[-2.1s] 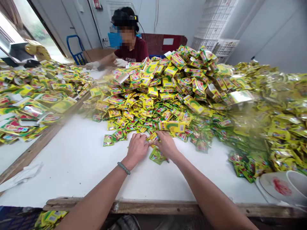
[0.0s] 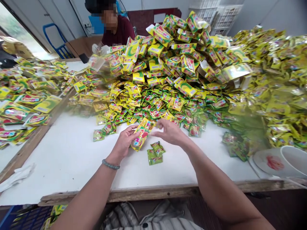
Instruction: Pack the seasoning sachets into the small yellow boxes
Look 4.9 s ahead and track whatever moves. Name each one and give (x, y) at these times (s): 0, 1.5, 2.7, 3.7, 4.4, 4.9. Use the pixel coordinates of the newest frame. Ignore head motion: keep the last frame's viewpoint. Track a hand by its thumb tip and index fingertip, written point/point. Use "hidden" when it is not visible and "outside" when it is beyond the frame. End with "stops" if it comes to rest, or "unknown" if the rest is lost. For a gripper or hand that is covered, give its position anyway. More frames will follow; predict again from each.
small yellow box: (140, 138) (142, 140) (142, 141) (140, 142) (138, 140) (129, 147)
left hand: (143, 131)/(140, 126) (146, 133)/(143, 128) (146, 134)/(144, 127) (144, 131)/(137, 126) (139, 129)/(137, 124) (133, 136)/(132, 129)
right hand: (149, 134)/(154, 127) (147, 123)/(151, 114) (145, 128)/(144, 130) (141, 129)/(140, 131) (144, 129)/(137, 127) (152, 121)/(150, 116)

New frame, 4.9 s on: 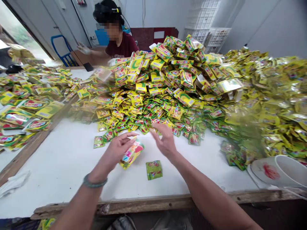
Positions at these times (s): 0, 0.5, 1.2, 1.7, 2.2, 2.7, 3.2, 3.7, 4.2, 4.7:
small yellow box: hidden hidden hidden hidden hidden (124, 92) (124, 131) (131, 151) (139, 153) (138, 154)
small yellow box: hidden hidden hidden hidden hidden (152, 108) (139, 126) stops
small yellow box: hidden hidden hidden hidden hidden (157, 102) (158, 109) stops
small yellow box: hidden hidden hidden hidden hidden (137, 96) (130, 105) stops
yellow seasoning sachets: hidden (145, 142) (148, 136) (152, 134) (159, 128) (157, 129) (147, 136) (149, 140) (153, 138) (151, 136)
left hand: (136, 144)/(134, 136) (63, 195)/(63, 191) (138, 138)/(132, 135) (150, 132)/(143, 131) unknown
right hand: (154, 129)/(151, 124) (145, 145)/(144, 132) (144, 139)/(145, 135) (148, 132)/(148, 131) (156, 126)/(155, 129) (154, 127)/(154, 126) (144, 138)/(143, 134) (151, 143)/(148, 140) (149, 140)/(149, 139) (147, 138)/(149, 136)

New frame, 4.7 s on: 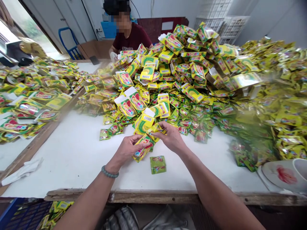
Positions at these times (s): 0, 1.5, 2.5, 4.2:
small yellow box: (142, 148) (140, 137) (144, 146) outside
left hand: (150, 144)/(150, 139) (142, 132)/(136, 126) (147, 139)/(140, 132) (65, 196)/(73, 183)
right hand: (152, 133)/(154, 131) (148, 132)/(146, 129) (147, 134)/(145, 134) (148, 126)/(150, 115)

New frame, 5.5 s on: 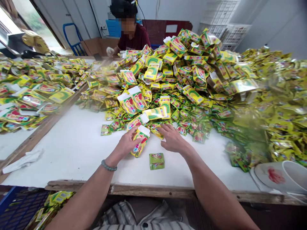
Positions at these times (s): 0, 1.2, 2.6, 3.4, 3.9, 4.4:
small yellow box: (140, 141) (142, 143) (142, 143) (142, 147) (142, 148) (142, 145)
yellow seasoning sachet: (156, 131) (154, 128) (149, 130) hidden hidden hidden
left hand: (145, 138)/(141, 128) (147, 136)/(145, 129) (146, 133)/(145, 130) (148, 138)/(147, 130) (150, 138)/(147, 130) (147, 132)/(144, 128)
right hand: (163, 141)/(156, 128) (154, 129)/(157, 131) (156, 125)/(157, 130) (149, 133)/(152, 136) (152, 132)/(153, 132) (148, 134)/(147, 129)

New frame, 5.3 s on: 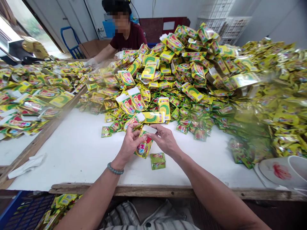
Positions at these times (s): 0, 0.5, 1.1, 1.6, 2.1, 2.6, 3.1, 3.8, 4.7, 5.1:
small yellow box: (144, 142) (146, 137) (145, 138) (128, 140) hidden hidden hidden hidden hidden hidden
small yellow box: (153, 118) (153, 118) (153, 118) (153, 118) (152, 119) (134, 127) (135, 132) (143, 143) (132, 137) (134, 136)
green seasoning sachet: hidden hidden hidden hidden hidden (152, 130) (156, 131) (152, 133) (139, 122) (139, 122)
left hand: (148, 135)/(142, 126) (151, 137)/(150, 133) (147, 135)/(147, 130) (129, 143)/(128, 134) unknown
right hand: (148, 132)/(148, 127) (151, 128)/(150, 130) (153, 132)/(147, 128) (148, 130)/(149, 117) (164, 119)/(159, 120) (152, 130)/(149, 126) (154, 127)/(153, 128) (149, 132)/(154, 135) (154, 135)/(153, 131) (158, 135)/(154, 138)

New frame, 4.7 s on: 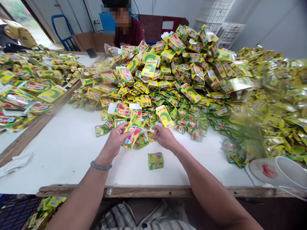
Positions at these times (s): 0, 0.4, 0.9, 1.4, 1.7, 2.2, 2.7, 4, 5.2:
small yellow box: (131, 136) (133, 135) (135, 138) (136, 140) (135, 140) (135, 141) (139, 144) (141, 143) (145, 142)
green seasoning sachet: (138, 121) (137, 121) (143, 125) (143, 128) hidden hidden hidden hidden hidden
yellow seasoning sachet: (152, 136) (151, 133) (158, 129) (157, 127) (156, 128) (161, 127) (150, 134) (153, 132) hidden
left hand: (137, 131)/(134, 122) (137, 131)/(135, 122) (141, 134)/(138, 126) (143, 135)/(140, 127) (142, 134)/(139, 127) (143, 136)/(141, 129) (146, 139)/(146, 130) (146, 139)/(146, 129) (151, 136)/(146, 129)
right hand: (152, 135)/(151, 131) (156, 134)/(152, 138) (159, 126)/(158, 127) (156, 126)/(157, 124) (159, 132)/(157, 134) (157, 125)/(159, 121) (152, 132)/(151, 131) (150, 131)/(153, 133) (149, 133)/(148, 123)

